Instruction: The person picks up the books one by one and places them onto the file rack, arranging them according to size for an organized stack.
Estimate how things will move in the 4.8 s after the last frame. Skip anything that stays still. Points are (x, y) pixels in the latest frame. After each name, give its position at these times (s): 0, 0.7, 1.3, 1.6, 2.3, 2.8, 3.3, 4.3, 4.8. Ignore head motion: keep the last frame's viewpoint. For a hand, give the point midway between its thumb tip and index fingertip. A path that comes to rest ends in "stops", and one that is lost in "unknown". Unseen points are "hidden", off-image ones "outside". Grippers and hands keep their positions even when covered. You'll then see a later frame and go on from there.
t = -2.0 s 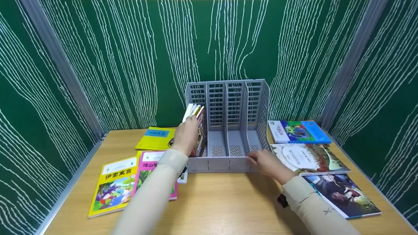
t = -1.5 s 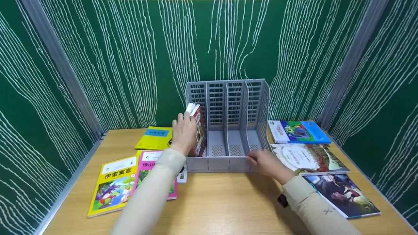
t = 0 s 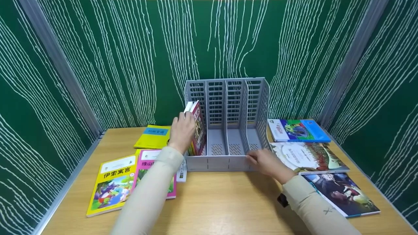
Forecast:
left hand: (199, 119) (200, 123) (176, 127) (164, 133) (157, 157) (160, 169) (160, 167) unknown

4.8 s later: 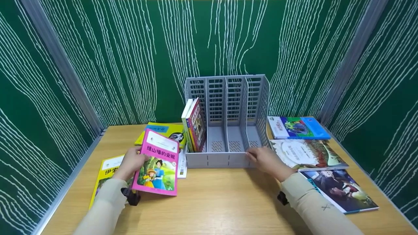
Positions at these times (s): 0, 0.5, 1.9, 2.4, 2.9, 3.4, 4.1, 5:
pink illustrated book: (158, 163) (157, 156) (181, 133) (203, 134) (209, 138) (213, 143) (202, 114) (210, 118)
left hand: (156, 151) (153, 146) (177, 134) (197, 136) (202, 138) (196, 126) (190, 108) (209, 113)
right hand: (254, 154) (254, 153) (240, 154) (241, 148) (245, 146) (249, 144) (254, 144) (255, 152)

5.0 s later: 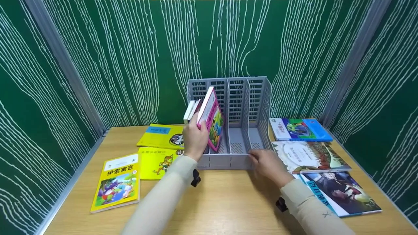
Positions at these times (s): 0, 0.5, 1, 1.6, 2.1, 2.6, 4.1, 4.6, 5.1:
yellow fable book with a purple wolf cover: (118, 182) (118, 182) (118, 182) (118, 182) (118, 182) (118, 182) (121, 181) (122, 178) (124, 174)
left hand: (211, 114) (216, 116) (215, 117) (216, 109) (192, 103) (161, 120) (126, 171) (120, 170) (121, 165)

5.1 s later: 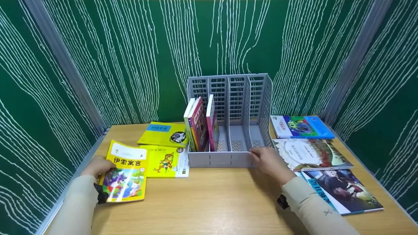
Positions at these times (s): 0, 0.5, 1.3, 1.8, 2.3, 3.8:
yellow fable book with a purple wolf cover: (125, 172) (129, 167) (146, 143) (162, 133) (179, 122) (210, 123)
left hand: (122, 163) (128, 153) (143, 129) (155, 120) (172, 115) (213, 118)
right hand: (257, 152) (257, 152) (257, 152) (257, 152) (249, 132) (230, 131)

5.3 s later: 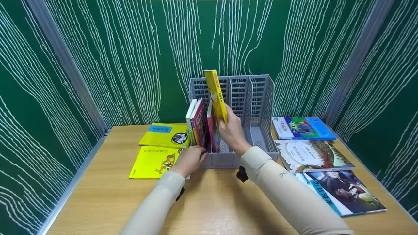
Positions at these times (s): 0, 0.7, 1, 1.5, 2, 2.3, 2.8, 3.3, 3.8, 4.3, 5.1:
yellow fable book with a purple wolf cover: (217, 103) (216, 109) (217, 116) (215, 121) (215, 122) stops
right hand: (226, 108) (222, 115) (224, 126) (225, 138) (224, 139) (224, 139) (235, 135) (255, 134) (284, 139) (299, 159) (300, 167)

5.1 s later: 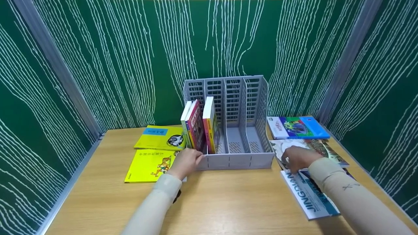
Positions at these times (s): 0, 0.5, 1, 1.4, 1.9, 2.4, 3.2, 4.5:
white book with a brown illustrated front: (308, 153) (309, 151) (300, 142) (293, 134) (286, 119) (282, 105) (275, 105) (254, 122)
left hand: (214, 155) (214, 155) (214, 154) (213, 155) (214, 155) (213, 155) (218, 148) (255, 129)

